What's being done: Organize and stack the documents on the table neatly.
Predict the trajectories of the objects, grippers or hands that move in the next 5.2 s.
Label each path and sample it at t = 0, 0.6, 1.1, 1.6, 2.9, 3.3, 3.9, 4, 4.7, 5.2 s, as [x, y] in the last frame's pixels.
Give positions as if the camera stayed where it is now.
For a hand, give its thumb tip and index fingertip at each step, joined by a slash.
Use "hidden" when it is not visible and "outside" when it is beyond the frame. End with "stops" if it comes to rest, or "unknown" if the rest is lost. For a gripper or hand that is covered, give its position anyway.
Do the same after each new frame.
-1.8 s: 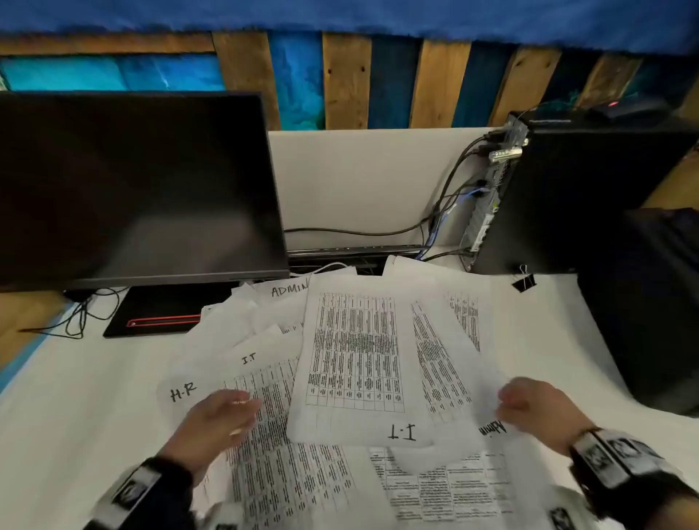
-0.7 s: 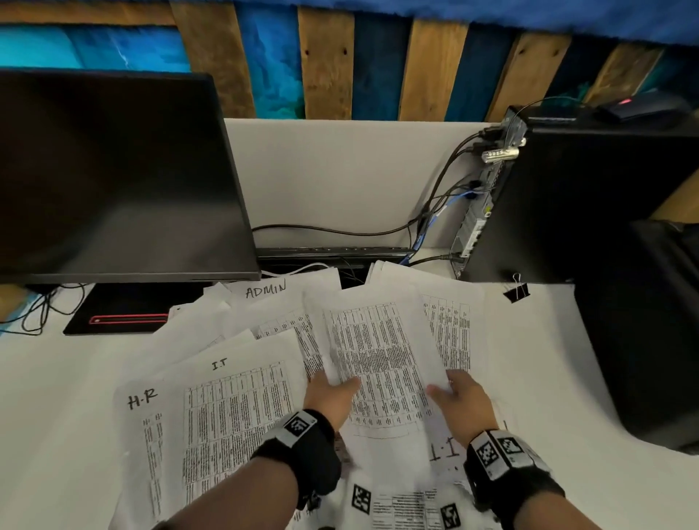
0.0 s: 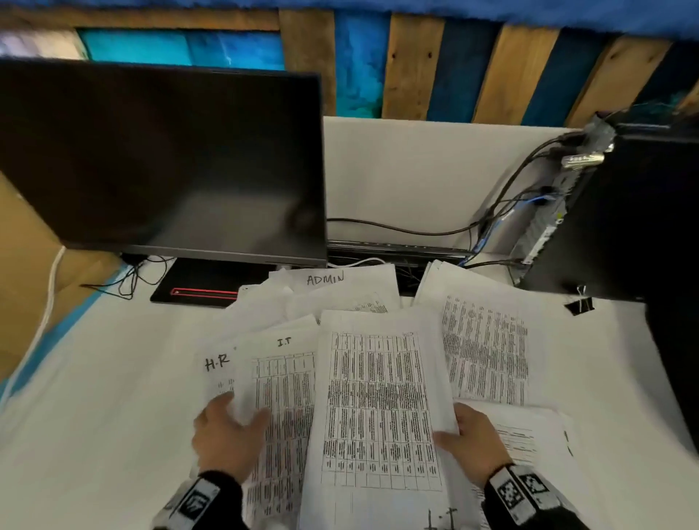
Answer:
stack of printed documents: [378, 415] [315, 416] [297, 410] [337, 417] [478, 379] [489, 415] [494, 426] [498, 424] [538, 426] [524, 418]
left hand: [269, 411]/[233, 396] [253, 389]/[242, 386] [247, 386]/[248, 382] [258, 395]/[260, 400] [424, 356]/[420, 352] [427, 398]/[411, 385] [442, 411]/[434, 373] [447, 409]/[440, 381] [459, 453]/[434, 384] [479, 390]/[439, 357]
right hand: [435, 438]/[432, 420] [371, 428]/[379, 397] [412, 417]/[422, 372] [460, 400]/[456, 387] [520, 386]/[531, 387] [534, 439]/[556, 430] [529, 429]/[545, 423] [531, 435]/[541, 422] [581, 431]/[588, 430] [564, 409]/[567, 407]

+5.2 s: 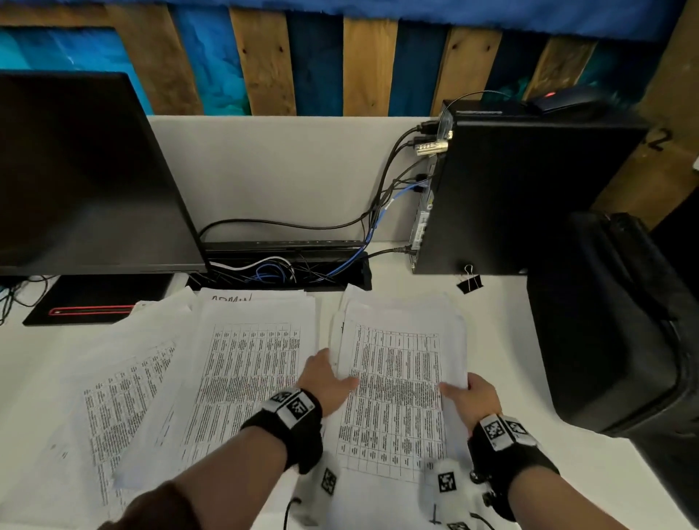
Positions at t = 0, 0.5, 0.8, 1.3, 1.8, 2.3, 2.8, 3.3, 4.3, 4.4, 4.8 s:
stack of printed documents: [395, 399] [397, 389] [391, 398] [386, 398] [390, 375] [358, 374] [347, 390] [346, 391] [324, 388] [321, 391] [313, 391]
left hand: [357, 377]/[328, 350] [350, 353]/[330, 333] [363, 349]/[335, 316] [356, 399]/[340, 361] [265, 373]/[258, 362] [250, 381]/[192, 360] [270, 388]/[277, 383] [277, 387]/[281, 394] [228, 383]/[223, 382] [244, 383]/[236, 384] [244, 372]/[226, 377]
right hand: [441, 385]/[449, 382] [448, 347]/[464, 339] [441, 353]/[459, 346] [426, 407]/[446, 390] [428, 408]/[426, 392] [401, 402]/[399, 388] [401, 405]/[404, 402] [395, 405]/[396, 398] [396, 390]/[396, 377] [383, 394]/[386, 382] [386, 384]/[390, 380]

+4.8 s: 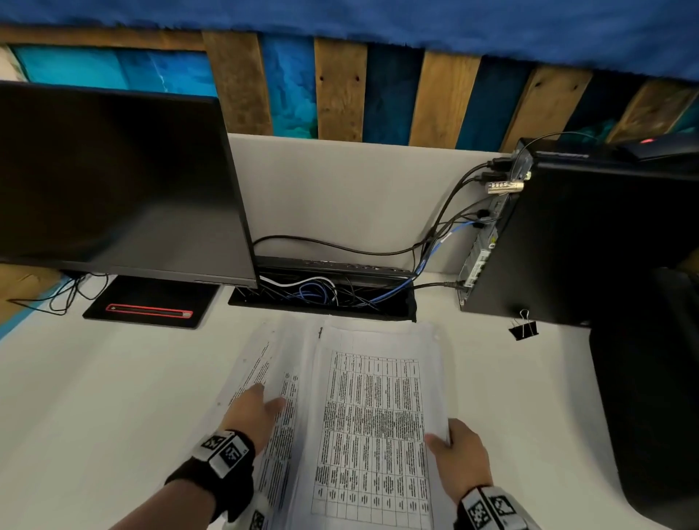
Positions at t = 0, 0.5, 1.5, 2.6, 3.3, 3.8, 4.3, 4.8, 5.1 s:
stack of printed documents: [349, 426] [349, 424] [363, 450] [368, 450] [374, 447] [367, 444] [377, 436] [375, 435] [373, 429]
left hand: [282, 395]/[262, 397] [269, 388]/[260, 375] [307, 458]/[289, 439] [282, 465]/[279, 453] [288, 481]/[270, 502] [295, 478]/[306, 482] [312, 471]/[324, 465] [279, 496]/[285, 461] [317, 389]/[311, 402]
right hand: [428, 431]/[432, 427] [425, 412]/[424, 403] [441, 475]/[447, 445] [416, 476]/[434, 491] [448, 486]/[452, 497] [448, 508]/[442, 513] [461, 501]/[445, 492] [452, 484]/[460, 496] [424, 414]/[441, 416]

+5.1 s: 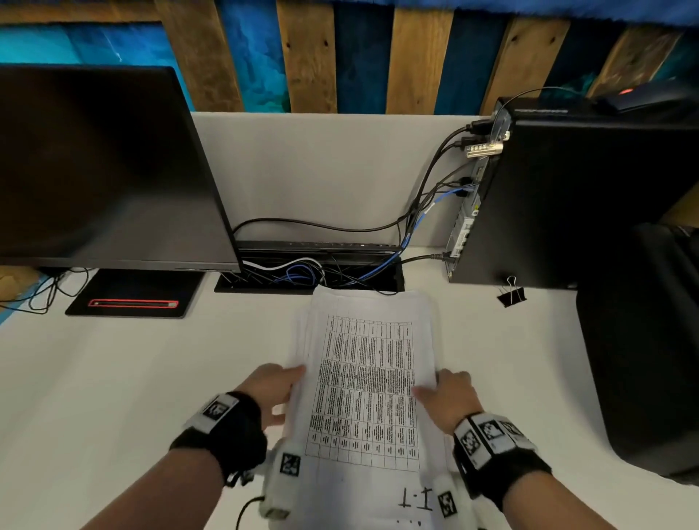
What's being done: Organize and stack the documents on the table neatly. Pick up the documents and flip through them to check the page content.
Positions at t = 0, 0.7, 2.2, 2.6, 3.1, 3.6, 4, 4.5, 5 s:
stack of printed documents: [366, 402] [350, 386] [401, 307] [399, 309] [396, 298] [369, 322] [330, 317] [371, 337] [374, 320]
left hand: [307, 368]/[302, 381] [322, 392]/[318, 382] [348, 238]/[351, 234] [342, 244]/[330, 213] [347, 249]/[333, 215] [367, 270]/[377, 264] [229, 272]/[235, 257] [287, 325]/[284, 307] [301, 314]/[290, 292]
right hand: [415, 384]/[432, 385] [390, 393]/[392, 372] [501, 229]/[493, 255] [502, 225]/[482, 255] [448, 292]/[456, 245] [412, 310]/[413, 324] [475, 324]/[469, 303] [461, 352]/[461, 333] [458, 325]/[471, 303]

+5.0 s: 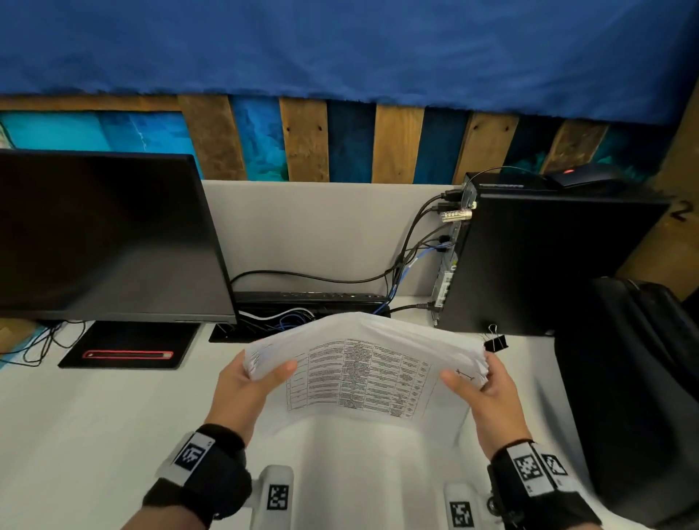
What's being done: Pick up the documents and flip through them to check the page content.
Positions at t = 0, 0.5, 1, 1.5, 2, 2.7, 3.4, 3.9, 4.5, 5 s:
stack of printed documents: [363, 372] [361, 371] [360, 372] [364, 364] [363, 389] [362, 377] stops
left hand: [295, 366]/[285, 345] [263, 325]/[274, 322] [295, 367]/[278, 336] [281, 345]/[280, 340] [290, 393]/[284, 357] [292, 381]/[292, 353] [276, 342]/[290, 347] [292, 357]/[287, 365] [284, 357]/[286, 358] [285, 359]/[284, 362]
right hand: [440, 375]/[451, 353] [479, 331]/[460, 352] [472, 340]/[463, 342] [478, 379]/[466, 358] [462, 404]/[454, 377] [452, 387]/[449, 371] [468, 348]/[465, 369] [452, 360]/[463, 366] [460, 375]/[466, 357] [473, 374]/[472, 381]

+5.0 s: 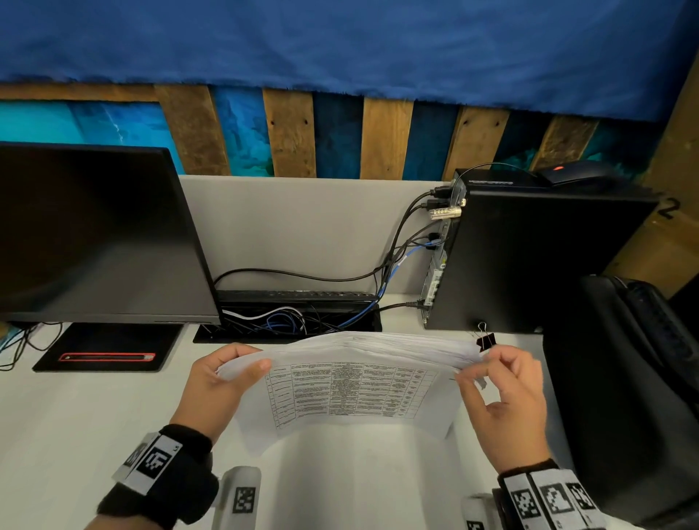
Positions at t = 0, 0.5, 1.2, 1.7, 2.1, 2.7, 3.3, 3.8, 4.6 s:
stack of printed documents: [347, 382] [347, 382] [346, 379] [347, 377] [347, 376] [352, 382] [352, 382] [347, 379] [335, 392]
right hand: [461, 376]/[460, 383] [463, 381]/[461, 388] [453, 385]/[454, 380] [438, 403]/[448, 378] [460, 383]/[461, 392] [480, 369]/[482, 366] [476, 365]/[490, 365] [404, 452]/[399, 356] [410, 352]/[395, 349]

